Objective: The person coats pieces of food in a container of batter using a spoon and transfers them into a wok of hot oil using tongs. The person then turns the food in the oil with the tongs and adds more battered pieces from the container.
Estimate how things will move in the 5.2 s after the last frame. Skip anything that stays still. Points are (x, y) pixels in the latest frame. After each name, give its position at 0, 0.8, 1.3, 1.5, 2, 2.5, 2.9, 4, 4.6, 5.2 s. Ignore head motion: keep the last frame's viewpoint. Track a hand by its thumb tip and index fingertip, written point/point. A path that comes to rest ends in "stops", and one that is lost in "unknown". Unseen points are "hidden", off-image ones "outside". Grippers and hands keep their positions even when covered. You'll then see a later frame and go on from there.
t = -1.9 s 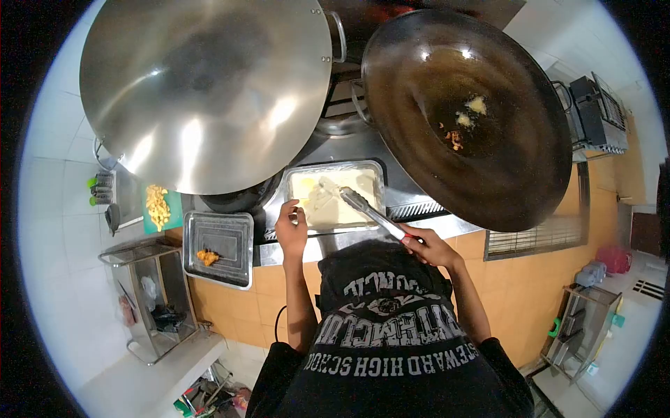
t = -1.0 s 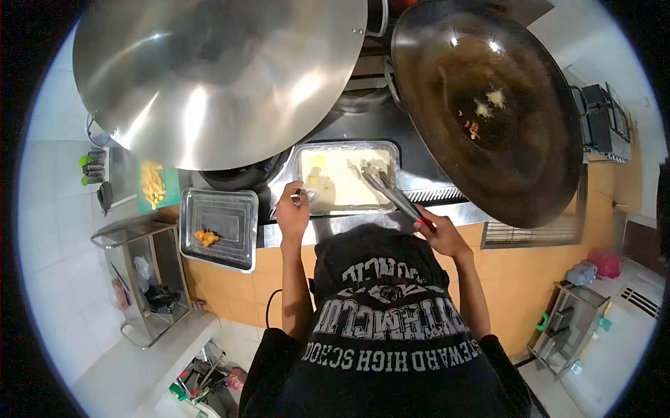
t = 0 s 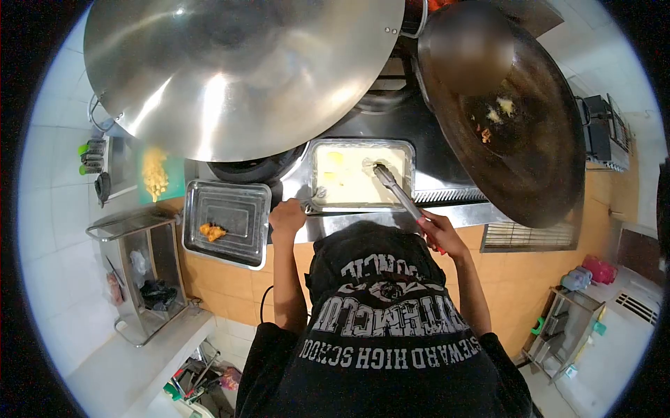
metal tongs with red handles: (406, 203) (417, 203) (422, 208) (424, 206) (420, 208) (441, 206) (543, 150) (552, 143) (552, 157) (552, 153)
small metal spoon: (312, 199) (315, 194) (334, 187) (328, 193) (312, 199) (317, 194) stops
battered food piece: (372, 165) (383, 167) (390, 166) (392, 159) (386, 171) (388, 138) (515, 108) (506, 130) stops
left hand: (299, 205)/(294, 207) (301, 204)/(296, 208) (324, 196)/(320, 198) (319, 200)/(315, 203) (303, 206)/(295, 206) (294, 191)/(284, 181) (323, 168)/(316, 157) (370, 180)/(359, 167) (365, 182)/(354, 170) (362, 185)/(352, 172)
right hand: (421, 218)/(417, 206) (432, 218)/(427, 206) (440, 223)/(430, 214) (444, 226)/(433, 214) (439, 226)/(433, 215) (472, 241)/(452, 225) (559, 186)/(557, 171) (564, 160)/(567, 156) (561, 164)/(565, 162) (562, 162)/(564, 162)

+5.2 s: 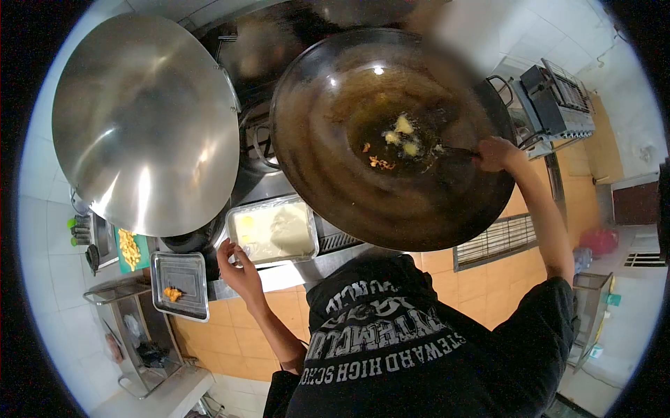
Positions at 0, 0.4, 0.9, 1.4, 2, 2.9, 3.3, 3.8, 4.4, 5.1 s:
metal tongs with red handles: (462, 154) (460, 151) (473, 181) (455, 180) (337, 241) (285, 251) (295, 248) (299, 244) stops
small metal spoon: (244, 255) (244, 255) (244, 255) (244, 255) (244, 255) (249, 236) (251, 227) (260, 227) (258, 229) (252, 228)
left hand: (236, 247)/(228, 238) (236, 251)/(228, 242) (233, 244)/(225, 236) (205, 248)/(200, 239) (200, 246)/(197, 238) (222, 241)/(222, 244) (234, 236)/(234, 236) (247, 236)/(247, 236) (249, 237)/(249, 239) (240, 233)/(241, 233)
right hand: (475, 159)/(481, 157) (472, 153)/(482, 150) (486, 186)/(492, 181) (472, 194)/(479, 194) (368, 283)/(364, 277) (295, 268)/(299, 258) (304, 265)/(307, 256) (308, 263)/(317, 254) (303, 263)/(307, 257) (305, 259)/(311, 251)

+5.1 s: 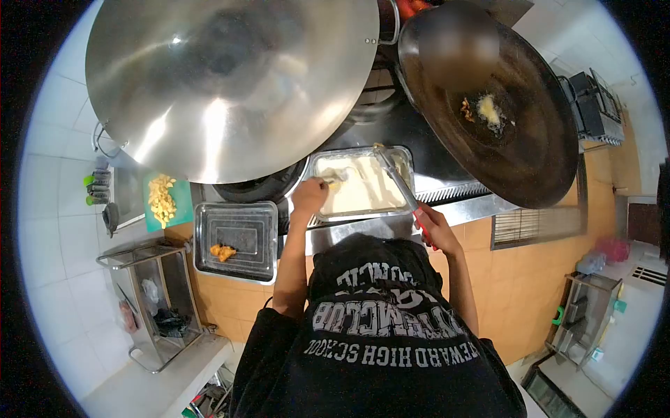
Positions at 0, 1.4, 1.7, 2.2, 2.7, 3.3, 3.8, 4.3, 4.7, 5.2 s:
metal tongs with red handles: (405, 192) (401, 189) (384, 203) (391, 201) (379, 204) (393, 204) (410, 196) (416, 191) (421, 189) (409, 200)
small metal spoon: (334, 179) (327, 179) (343, 177) (323, 177) (336, 177) (335, 178) (329, 180) (317, 182) (343, 172) (342, 173)
left hand: (325, 181)/(322, 182) (320, 185)/(318, 189) (334, 184)/(331, 185) (311, 187)/(310, 187) (330, 181)/(329, 182) (323, 185)/(320, 186) (319, 185)/(315, 187) (311, 183)/(309, 184) (334, 177)/(330, 180) (333, 177)/(329, 179)
right hand: (418, 209)/(414, 203) (413, 210)/(409, 207) (399, 218)/(393, 214) (405, 216)/(400, 217) (395, 220)/(389, 215) (409, 221)/(401, 220) (424, 208)/(418, 220) (434, 210)/(425, 211) (437, 216)/(435, 203) (426, 221)/(422, 219)

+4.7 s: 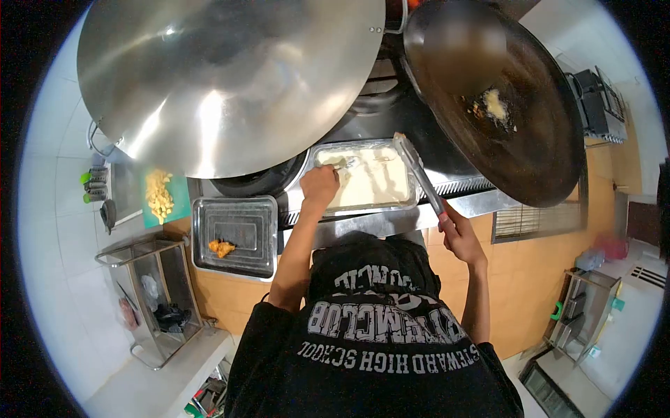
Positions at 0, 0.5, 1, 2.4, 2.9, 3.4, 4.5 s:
metal tongs with red handles: (425, 184) (413, 195) (431, 205) (428, 203) (413, 207) (407, 208) (410, 203)
small metal spoon: (344, 165) (343, 166) (358, 175) (336, 184) (354, 184) (347, 187) (362, 184)
left hand: (335, 170)/(330, 173) (334, 170)/(330, 172) (343, 181)/(342, 182) (327, 190)/(325, 191) (344, 190)/(340, 193) (338, 193)/(335, 195) (354, 189)/(349, 191)
right hand: (442, 213)/(439, 198) (430, 218)/(426, 215) (446, 224)/(439, 239) (442, 226)/(437, 217) (434, 223)/(431, 218) (427, 225)/(427, 211) (430, 220)/(429, 212)

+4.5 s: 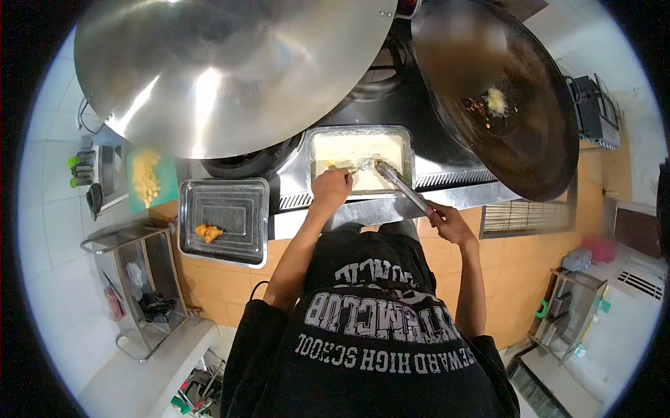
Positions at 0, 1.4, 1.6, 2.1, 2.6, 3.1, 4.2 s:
metal tongs with red handles: (407, 190) (410, 194) (403, 194) (409, 200) (407, 194) (405, 194) (517, 104)
small metal spoon: (358, 169) (337, 159) (334, 156) (336, 164) (330, 162) (337, 160) (502, 65)
battered food piece: (375, 164) (381, 158) (370, 161) (380, 172) (378, 162) (375, 155) (492, 81)
left hand: (349, 174)/(345, 176) (324, 167)/(323, 172) (322, 166)/(322, 171) (323, 173)/(323, 176) (317, 174)/(318, 177) (322, 174)/(323, 178) (488, 64)/(478, 63)
right hand: (427, 208)/(425, 201) (431, 215)/(422, 213) (423, 212)/(416, 211) (431, 217)/(426, 215) (431, 217)/(424, 211) (426, 218)/(419, 207) (532, 119)/(528, 111)

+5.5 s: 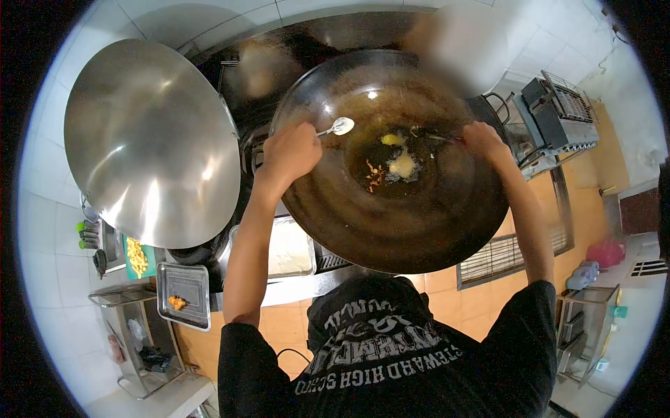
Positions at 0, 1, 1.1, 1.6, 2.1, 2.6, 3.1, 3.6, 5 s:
metal tongs with red handles: (440, 137) (425, 142) (422, 141) (427, 145) (436, 143) (464, 156) (458, 197) (466, 186) (464, 184)
small metal spoon: (334, 130) (323, 150) (323, 151) (330, 151) (338, 152) (373, 141) (373, 176) (407, 190) (427, 186)
left hand: (314, 137)/(309, 138) (300, 163)/(298, 165) (297, 164)/(297, 166) (306, 164)/(304, 165) (314, 163)/(310, 165) (352, 148)/(346, 150) (350, 174)/(346, 171) (387, 190)/(385, 187) (414, 199)/(411, 204)
right hand: (461, 140)/(464, 136) (435, 142)/(438, 139) (434, 140)/(436, 137) (439, 145)/(445, 143) (453, 149)/(454, 145) (488, 158)/(494, 178) (472, 192)/(484, 212) (468, 182)/(490, 198) (471, 178)/(491, 196)

